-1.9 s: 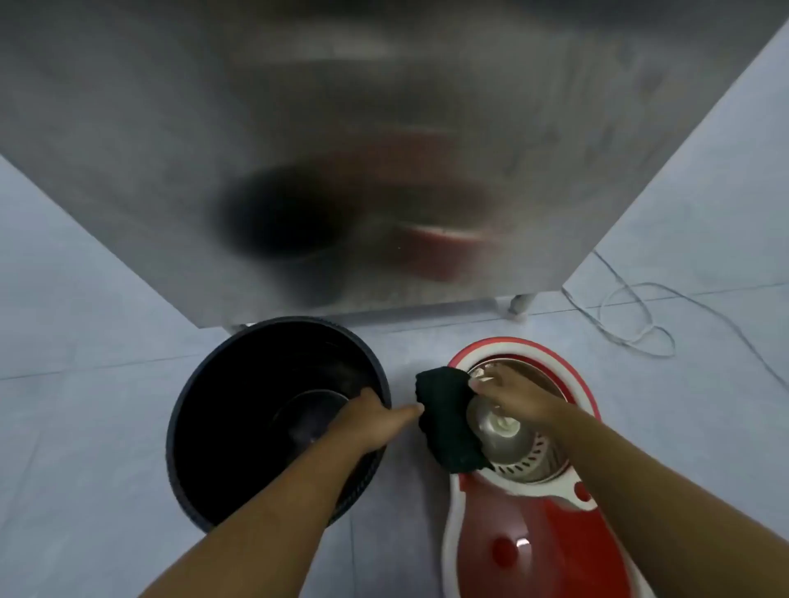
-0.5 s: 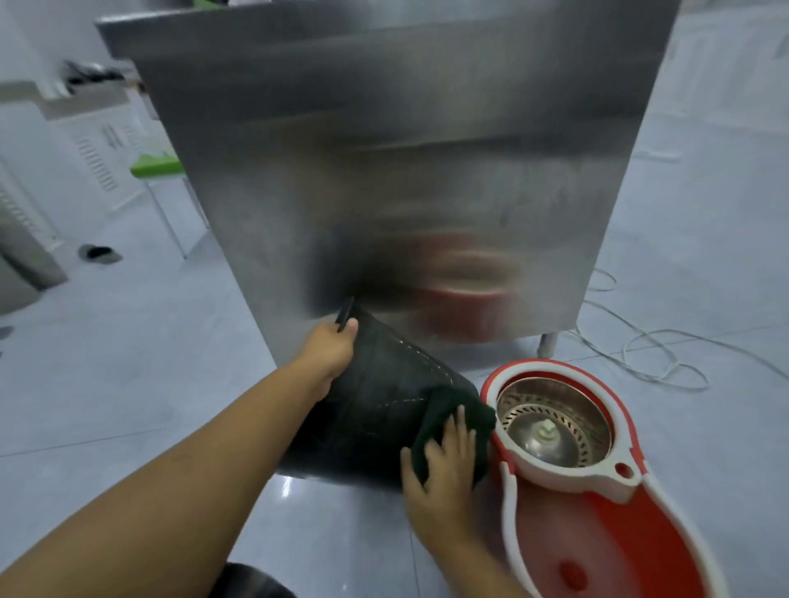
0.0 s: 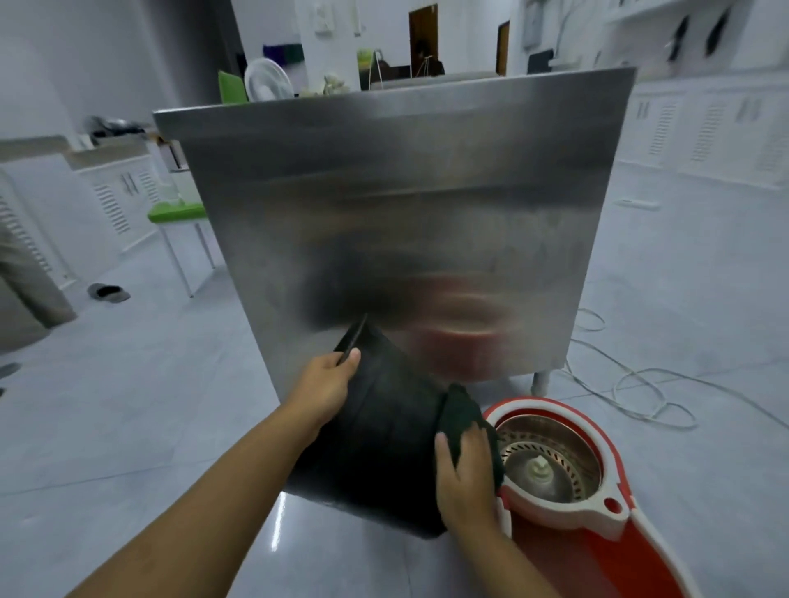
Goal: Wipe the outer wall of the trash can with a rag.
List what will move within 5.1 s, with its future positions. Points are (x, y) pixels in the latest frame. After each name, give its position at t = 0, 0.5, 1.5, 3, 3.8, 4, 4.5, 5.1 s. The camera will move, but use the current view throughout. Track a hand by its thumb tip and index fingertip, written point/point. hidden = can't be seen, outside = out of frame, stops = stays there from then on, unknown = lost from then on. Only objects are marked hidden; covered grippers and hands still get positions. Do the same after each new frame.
black plastic trash can: (376, 438) (386, 442) (415, 397) (411, 397) (425, 379) (429, 370) (424, 386) (425, 382)
dark green rag: (469, 425) (455, 398) (507, 425) (439, 444) (506, 456) (511, 457) (439, 421) (448, 430)
left hand: (357, 347)/(369, 371) (376, 344)/(379, 376) (376, 332)/(381, 359) (380, 336)/(387, 361) (411, 389)/(405, 389) (396, 342)/(402, 353) (404, 329)/(404, 365) (397, 321)/(404, 353)
right hand: (434, 439)/(449, 402) (438, 399)/(441, 382) (458, 432)/(476, 400) (385, 472)/(417, 418) (524, 429)/(516, 425) (525, 427)/(519, 422) (383, 464)/(395, 414) (394, 462)/(434, 410)

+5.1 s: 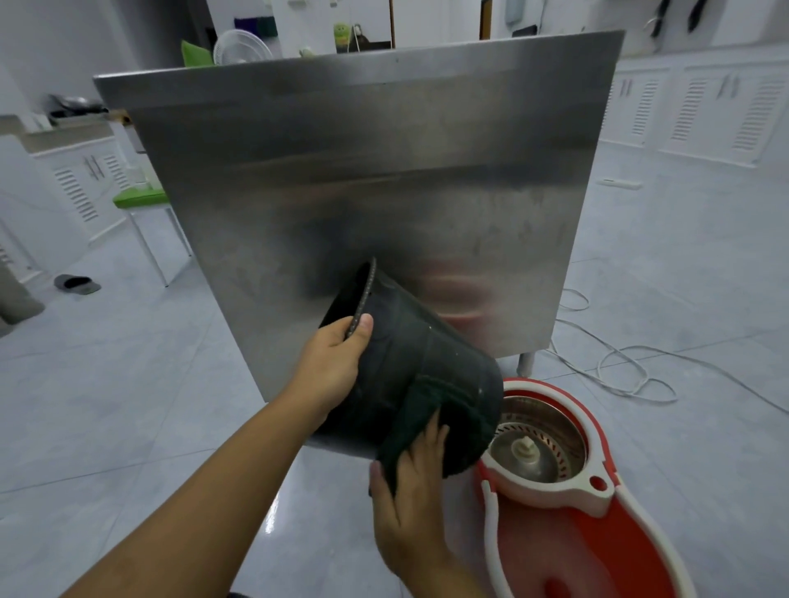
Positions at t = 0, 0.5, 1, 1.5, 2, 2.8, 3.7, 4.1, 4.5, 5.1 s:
black plastic trash can: (404, 370) (390, 377) (379, 396) (398, 393) (381, 400) (382, 397) (413, 366) (417, 374) (409, 367) (394, 390)
dark green rag: (429, 419) (467, 417) (437, 375) (486, 441) (418, 415) (480, 413) (512, 404) (431, 406) (492, 373) (442, 361)
left hand: (372, 306)/(382, 340) (364, 310)/(374, 342) (379, 315)/(380, 346) (371, 323)/(390, 341) (351, 323)/(364, 333) (360, 322)/(374, 346) (352, 303)/(373, 317) (364, 314)/(387, 328) (361, 309)/(384, 324) (365, 314)/(379, 338)
right hand: (373, 455)/(414, 399) (429, 439)/(470, 397) (411, 393)/(425, 349) (503, 402)/(498, 402) (369, 460)/(392, 402) (461, 407)/(474, 390) (504, 388)/(515, 364) (374, 440)/(387, 384) (453, 395)/(478, 347) (407, 380)/(421, 333)

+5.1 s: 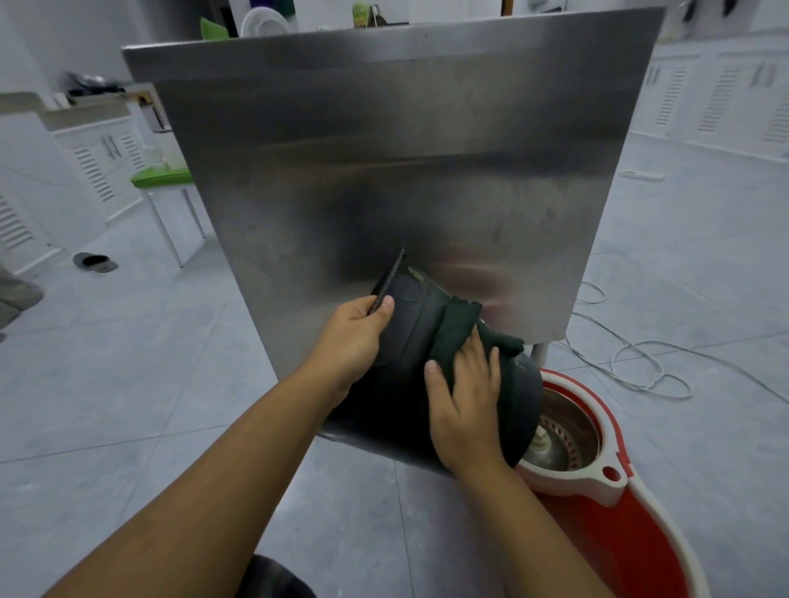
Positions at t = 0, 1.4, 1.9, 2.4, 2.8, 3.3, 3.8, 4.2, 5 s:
black plastic trash can: (417, 370) (448, 338) (439, 344) (447, 334) (442, 337) (427, 361) (421, 353) (434, 359) (433, 358)
dark green rag: (466, 343) (527, 411) (539, 371) (494, 389) (515, 350) (454, 399) (498, 388) (426, 386) (515, 420)
left hand: (390, 294)/(401, 319) (431, 337)/(434, 330) (382, 274)/(391, 304) (403, 283)/(392, 325) (403, 286)/(402, 324) (379, 285)/(390, 315) (366, 279)/(376, 300) (388, 286)/(381, 328) (407, 328)/(411, 311)
right hand: (430, 360)/(445, 315) (551, 383)/(541, 378) (540, 361)/(539, 341) (436, 414)/(469, 361) (474, 376)/(493, 325) (395, 431)/(416, 379) (453, 412)/(488, 361) (375, 428)/(377, 388) (539, 395)/(530, 383)

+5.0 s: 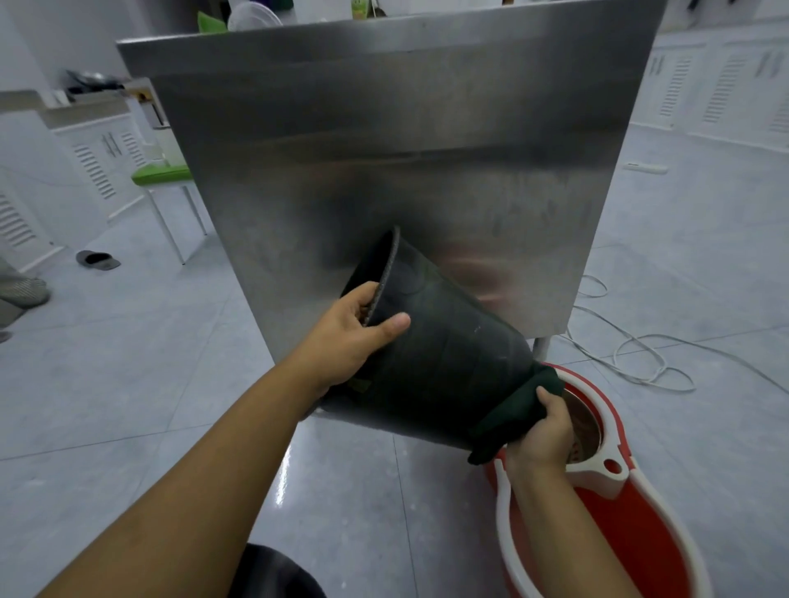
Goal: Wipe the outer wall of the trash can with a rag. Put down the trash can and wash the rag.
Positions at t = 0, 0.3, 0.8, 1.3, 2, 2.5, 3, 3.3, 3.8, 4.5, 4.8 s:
black plastic trash can: (432, 351) (431, 348) (445, 331) (447, 336) (433, 337) (436, 330) (435, 332) (422, 342) (401, 357) (361, 423) (339, 420)
dark green rag: (515, 413) (525, 388) (478, 379) (523, 347) (514, 344) (525, 398) (484, 394) (484, 351) (443, 399) (488, 440) (490, 441)
left hand: (406, 322)/(409, 304) (391, 282)/(394, 291) (405, 290)/(416, 319) (398, 280)/(421, 299) (387, 286)/(409, 304) (421, 315)/(432, 324) (413, 313)/(424, 302) (420, 328)/(436, 314) (407, 324)/(415, 311) (394, 434)/(401, 408) (378, 436)/(390, 414)
right hand: (539, 389)/(530, 376) (535, 382)/(522, 365) (430, 412)/(431, 375) (494, 364)/(511, 311) (490, 348)/(497, 309) (535, 384)/(522, 375) (432, 411)/(477, 369) (460, 370)/(493, 318) (421, 413)/(458, 366) (523, 409)/(501, 401) (516, 406)/(503, 402)

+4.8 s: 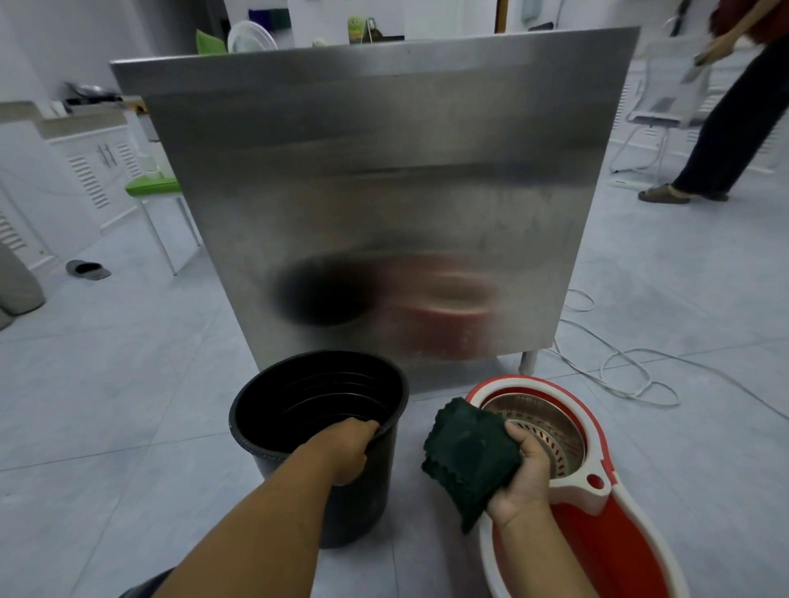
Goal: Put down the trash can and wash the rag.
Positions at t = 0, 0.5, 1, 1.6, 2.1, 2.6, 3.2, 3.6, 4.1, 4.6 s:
black plastic trash can: (323, 434) (333, 432) (341, 447) (346, 451) (341, 446) stops
dark green rag: (471, 456) (477, 455) (480, 457) (482, 461) (490, 446) (494, 453) (486, 421) (485, 415) (487, 425) (479, 427)
left hand: (361, 451)/(374, 428) (374, 463)/(386, 444) (386, 487)/(397, 459) (408, 490)/(400, 451) (473, 400)/(465, 373) (469, 419)/(472, 389) (462, 421)/(450, 370) (447, 420)/(450, 369) (453, 431)/(451, 382) (461, 429)/(450, 410)
right hand: (497, 420)/(485, 417) (501, 419)/(492, 415) (505, 421)/(493, 417) (502, 422)/(488, 417) (500, 407)/(473, 399) (502, 424)/(493, 423) (505, 399)/(498, 395) (501, 413)/(488, 389) (497, 426)/(492, 398) (490, 427)/(482, 417)

